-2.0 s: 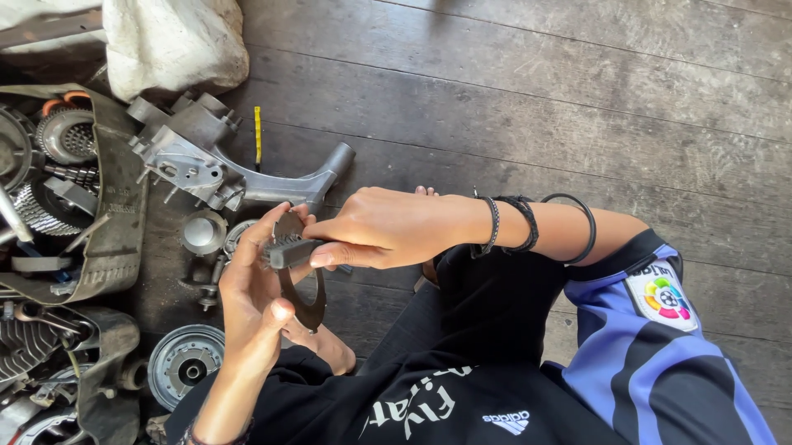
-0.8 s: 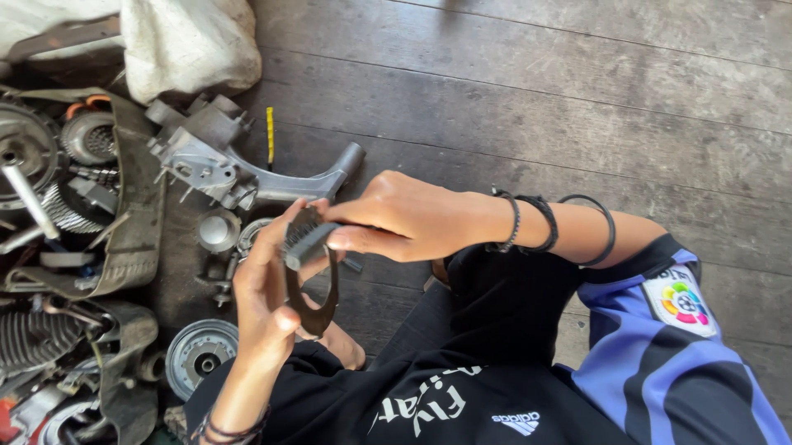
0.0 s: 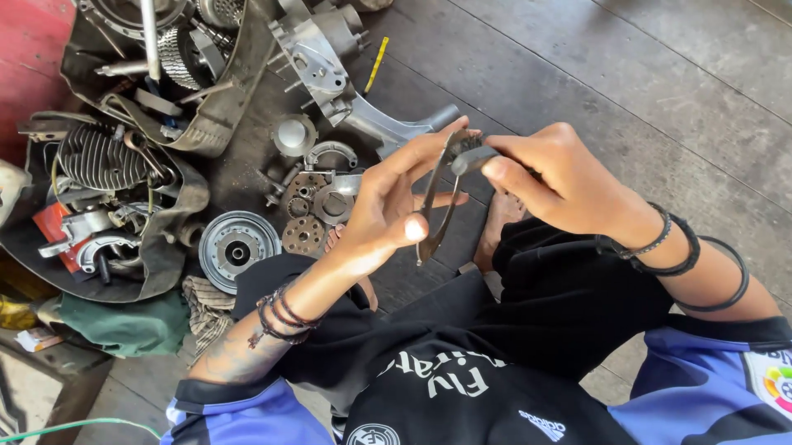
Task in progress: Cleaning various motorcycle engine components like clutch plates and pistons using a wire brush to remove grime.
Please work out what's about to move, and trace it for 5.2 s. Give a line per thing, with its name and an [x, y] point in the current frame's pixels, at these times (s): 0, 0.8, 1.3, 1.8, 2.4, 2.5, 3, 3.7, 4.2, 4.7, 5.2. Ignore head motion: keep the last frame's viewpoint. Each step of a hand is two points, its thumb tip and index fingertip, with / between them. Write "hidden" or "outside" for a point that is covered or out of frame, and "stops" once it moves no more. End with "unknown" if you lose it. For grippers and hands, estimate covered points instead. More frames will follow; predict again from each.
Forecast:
steel clutch plate ring: [438, 198] [450, 207] [448, 206] [449, 209] [442, 204] [442, 193] [449, 188] [456, 191] [461, 196] [464, 195] [475, 199]
wire brush: [474, 158] [477, 214] [482, 178] [480, 205] [499, 131] [486, 137] [492, 137] [502, 136] [505, 164] [509, 163] [530, 152]
left hand: [426, 232]/[468, 134] [441, 262]/[474, 142] [436, 260]/[472, 138] [435, 269]/[476, 138] [440, 249]/[461, 119] [445, 234]/[453, 113] [463, 231]/[452, 113] [473, 242]/[461, 117] [473, 259]/[468, 118] [475, 262]/[472, 117] [491, 271]/[486, 120]
right hand: [498, 160]/[510, 192] [487, 215]/[508, 231] [491, 185]/[506, 209] [488, 210]/[498, 222] [503, 152]/[520, 123] [486, 163]/[501, 130] [490, 165]/[497, 139] [504, 163]/[517, 147] [506, 192]/[512, 163] [510, 187]/[517, 162] [523, 185]/[535, 154]

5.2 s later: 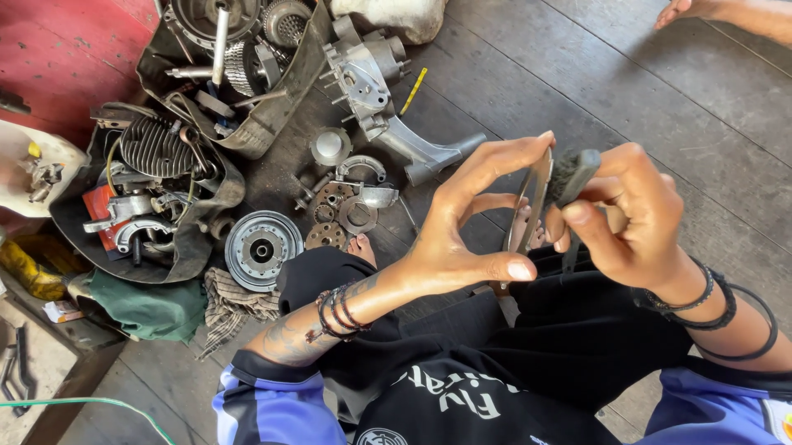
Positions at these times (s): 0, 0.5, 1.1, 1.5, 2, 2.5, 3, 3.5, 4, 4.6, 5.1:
steel clutch plate ring: [527, 213] [530, 207] [525, 205] [516, 209] [520, 214] [526, 207] [522, 207] [512, 194] [508, 192] [472, 170] [471, 165]
wire brush: [577, 180] [562, 206] [554, 235] [556, 191] [563, 228] [579, 182] [568, 198] [552, 178] [539, 217] [508, 236] [509, 209]
left hand: [535, 279]/[545, 145] [537, 284]/[544, 140] [530, 279]/[543, 145] [522, 271]/[536, 141] [532, 267]/[539, 147] [539, 251]/[542, 143] [534, 247]/[540, 139] [524, 225]/[528, 126] [524, 248]/[521, 129] [472, 182]/[477, 101] [444, 148]/[489, 98]
right hand: [567, 210]/[581, 184] [555, 229]/[571, 209] [546, 253]/[561, 230] [557, 211]/[567, 192] [556, 253]/[569, 228] [571, 208]/[586, 181] [560, 221]/[579, 201] [551, 198]/[564, 185] [540, 243]/[544, 220] [521, 258]/[533, 249] [525, 227]/[526, 214]

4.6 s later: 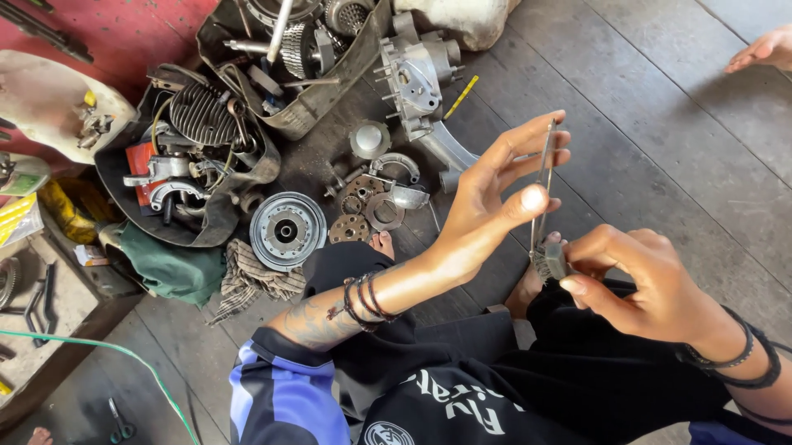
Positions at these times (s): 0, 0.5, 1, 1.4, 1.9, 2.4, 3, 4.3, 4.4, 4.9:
steel clutch plate ring: [542, 188] [537, 183] [522, 182] [517, 180] [521, 186] [518, 186] [512, 182] [509, 187] [506, 186] [501, 186]
wire brush: [556, 260] [559, 232] [544, 238] [552, 220] [559, 219] [559, 214] [559, 192] [556, 182] [531, 202] [545, 191]
left hand: [545, 200]/[556, 120] [519, 161]/[564, 118] [479, 147]/[567, 130] [476, 149]/[564, 128] [479, 154]/[569, 138] [475, 147]/[562, 139] [468, 141]/[553, 133] [467, 148]/[548, 136] stops
right hand: [566, 284]/[581, 276] [572, 253]/[577, 240] [556, 258]/[568, 248] [569, 240]/[573, 224] [575, 237]/[581, 224] [571, 234]/[578, 221] [570, 214]/[575, 194] [569, 198]/[561, 229] [549, 221]/[530, 221] [559, 207]/[560, 239]

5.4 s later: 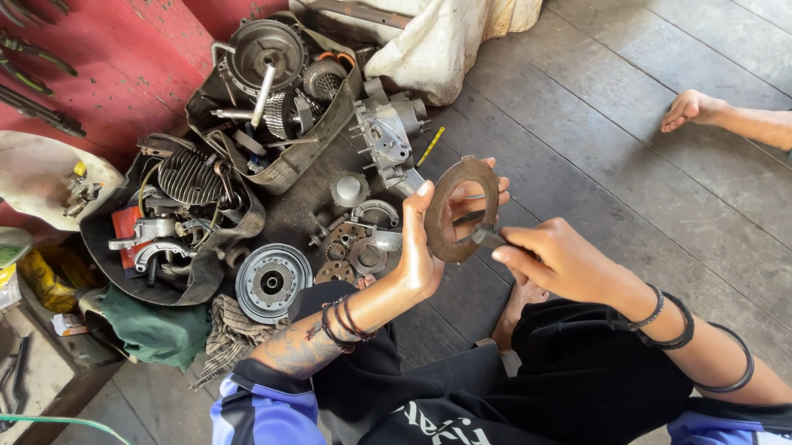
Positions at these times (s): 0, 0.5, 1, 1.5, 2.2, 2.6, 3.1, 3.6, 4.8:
steel clutch plate ring: [462, 209] [461, 208] [463, 208] [463, 208] [462, 209] [465, 212] [467, 212] [470, 217] [489, 225]
wire brush: [490, 237] [503, 216] [494, 227] [495, 223] [499, 219] [495, 233] [500, 229] [510, 223] [517, 231]
left hand: [425, 180]/[495, 173] [422, 180]/[489, 164] [426, 176]/[499, 177] [428, 176]/[500, 181] [422, 174]/[496, 179] [430, 174]/[501, 185] [433, 176]/[506, 186] [436, 180]/[506, 192] [453, 182]/[525, 196]
right hand: [501, 249]/[523, 272] [511, 228]/[526, 258] [507, 238]/[526, 265] [508, 236]/[526, 263] [510, 231]/[524, 259] [508, 243]/[524, 270] [512, 240]/[530, 267] [522, 234]/[532, 262] [535, 242]/[544, 255]

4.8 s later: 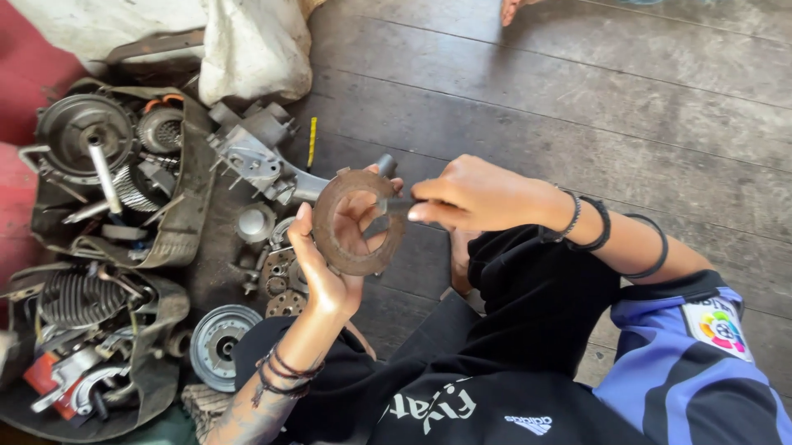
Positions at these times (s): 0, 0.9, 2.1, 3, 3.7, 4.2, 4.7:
steel clutch plate ring: [359, 222] [233, 295] [129, 325] [256, 268] [279, 275] [288, 265] [313, 233]
wire brush: [398, 208] [404, 216] [370, 213] [347, 247] [319, 245] [373, 224] [391, 221]
aluminium clutch cover with spring lever: [334, 247] [334, 247] [334, 247] [334, 247] [326, 253] [379, 235] [395, 233]
left hand: [296, 202]/[381, 176] [187, 286]/[265, 198] [85, 337]/[121, 277] [271, 277]/[289, 276] [296, 286]/[312, 284] [305, 278]/[320, 269] [336, 245]/[342, 246]
right hand: [418, 210]/[434, 217] [418, 228]/[433, 220] [378, 225]/[381, 225] [346, 262]/[338, 257] [323, 252]/[321, 245] [372, 234]/[379, 231] [387, 230]/[395, 228]

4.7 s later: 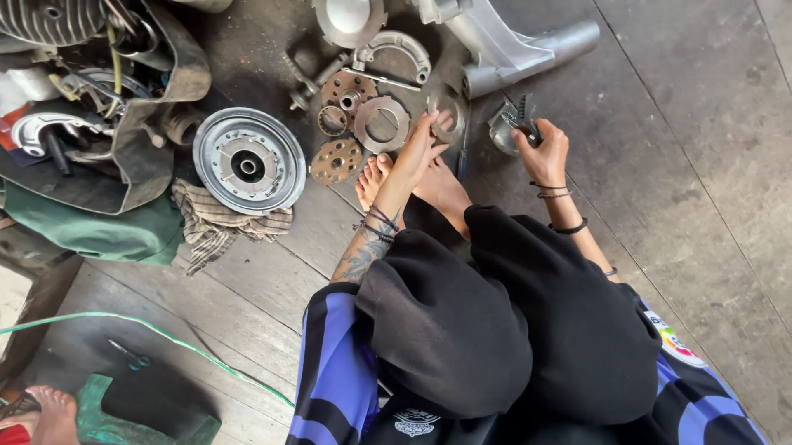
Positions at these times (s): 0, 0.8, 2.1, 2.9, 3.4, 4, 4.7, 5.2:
steel clutch plate ring: [443, 114] [406, 124] [406, 124] [406, 124] [406, 124] [406, 124] hidden hidden
wire brush: [527, 124] [538, 113] hidden [656, 364] outside [611, 416] outside outside
aluminium clutch cover with spring lever: [507, 129] [518, 123] [546, 388] [438, 316] [476, 404] outside outside [443, 404]
left hand: [435, 111]/[430, 105] [415, 152]/[398, 138] outside/[621, 414] [253, 421]/[435, 235] outside/[511, 361] outside outside outside/[308, 337]
right hand: [513, 132]/[525, 135] [522, 125]/[537, 132] outside [587, 384]/[675, 380] outside [556, 417]/[681, 427] outside/[715, 355] outside/[500, 412]

